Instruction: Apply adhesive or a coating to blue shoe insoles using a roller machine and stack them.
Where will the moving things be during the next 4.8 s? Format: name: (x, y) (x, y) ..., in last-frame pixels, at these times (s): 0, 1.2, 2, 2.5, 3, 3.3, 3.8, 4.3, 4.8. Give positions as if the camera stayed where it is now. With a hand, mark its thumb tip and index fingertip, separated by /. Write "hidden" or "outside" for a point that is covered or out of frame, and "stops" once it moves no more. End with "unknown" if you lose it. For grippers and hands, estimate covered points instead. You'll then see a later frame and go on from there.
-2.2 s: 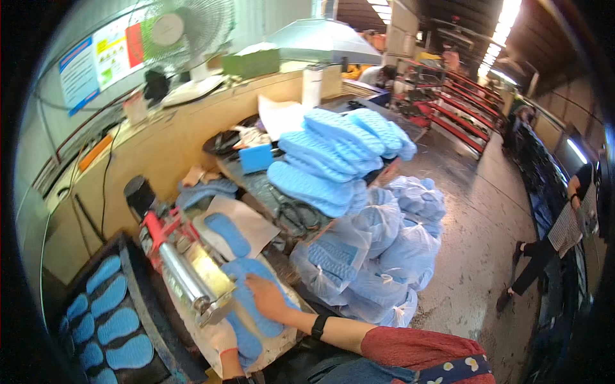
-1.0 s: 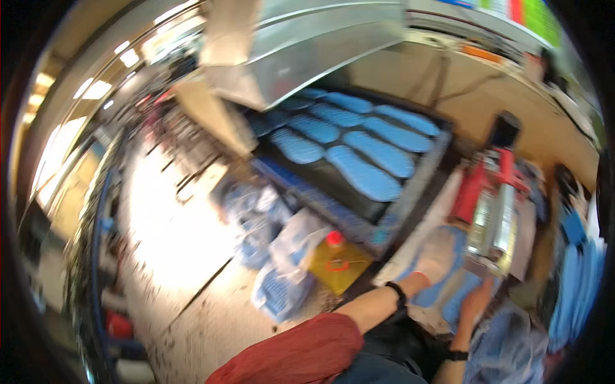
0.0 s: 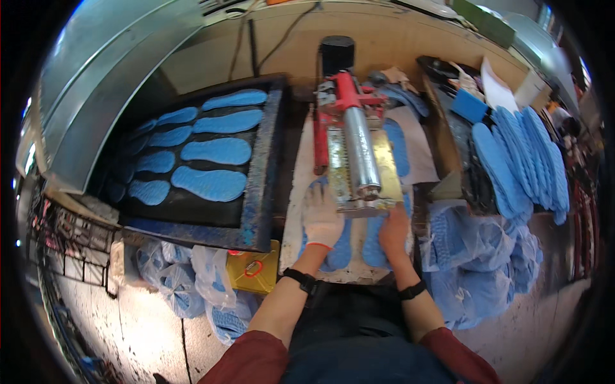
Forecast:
blue shoe insole: (340, 233) (340, 233) (332, 239) (340, 170) (343, 162) (340, 137) (313, 186) (339, 235) (375, 245)
left hand: (342, 209)/(327, 185) (337, 207)/(328, 191) (318, 221)/(321, 205) (336, 188)/(332, 168) (342, 174)/(335, 156) (342, 148)/(333, 131) (296, 156)/(297, 147) (305, 205)/(315, 196) (314, 226)/(314, 210)
right hand: (392, 219)/(391, 202) (379, 209)/(394, 190) (359, 237)/(351, 226) (375, 221)/(377, 213) (382, 219)/(381, 217) (381, 219)/(379, 214) (379, 220)/(379, 220) (343, 241)/(336, 224) (373, 241)/(371, 219)

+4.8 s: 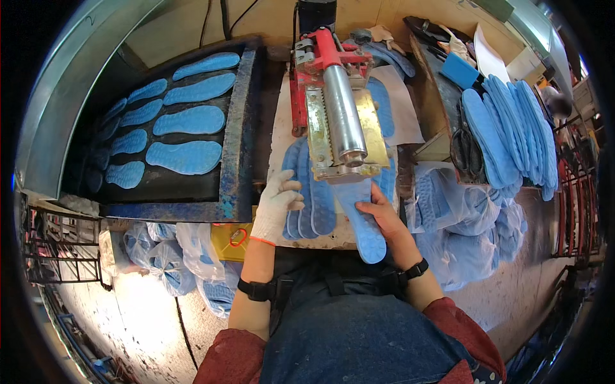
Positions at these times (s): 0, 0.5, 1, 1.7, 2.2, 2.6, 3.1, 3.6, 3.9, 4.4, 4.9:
blue shoe insole: (358, 209) (353, 211) (342, 219) (370, 214) (358, 186) (352, 177) (354, 175) (359, 187) (361, 190) (363, 194) (368, 192)
blue shoe insole: (322, 195) (320, 197) (320, 205) (311, 203) (314, 196) stops
left hand: (293, 192)/(293, 175) (319, 188)/(305, 175) (312, 195)/(313, 200) (304, 197)/(312, 185) (295, 175)/(289, 165) (280, 150)/(273, 138) (274, 156)/(268, 145) (281, 155)/(271, 143) (283, 161)/(272, 149) (284, 159)/(277, 152) (288, 159)/(282, 153)
right hand: (356, 205)/(353, 182) (354, 207)/(356, 185) (345, 215)/(337, 193) (368, 206)/(363, 180) (358, 185)/(372, 169) (353, 179)/(369, 163) (353, 179)/(370, 163) (361, 182)/(376, 170) (364, 183)/(379, 168) (366, 182)/(382, 169) (369, 183)/(386, 167)

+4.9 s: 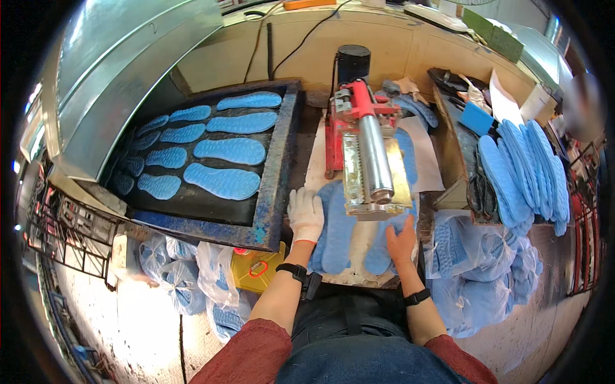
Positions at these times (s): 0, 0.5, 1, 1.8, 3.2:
blue shoe insole: (386, 235) (381, 236) (356, 224) (365, 230) hidden
left hand: (314, 199)/(310, 193) (314, 197)/(306, 189) (312, 198)/(317, 194) (298, 227)/(299, 208) (525, 300)/(522, 295)
right hand: (388, 226)/(404, 212) (386, 224)/(403, 209) (373, 228)/(391, 207) (436, 373)/(438, 370) outside

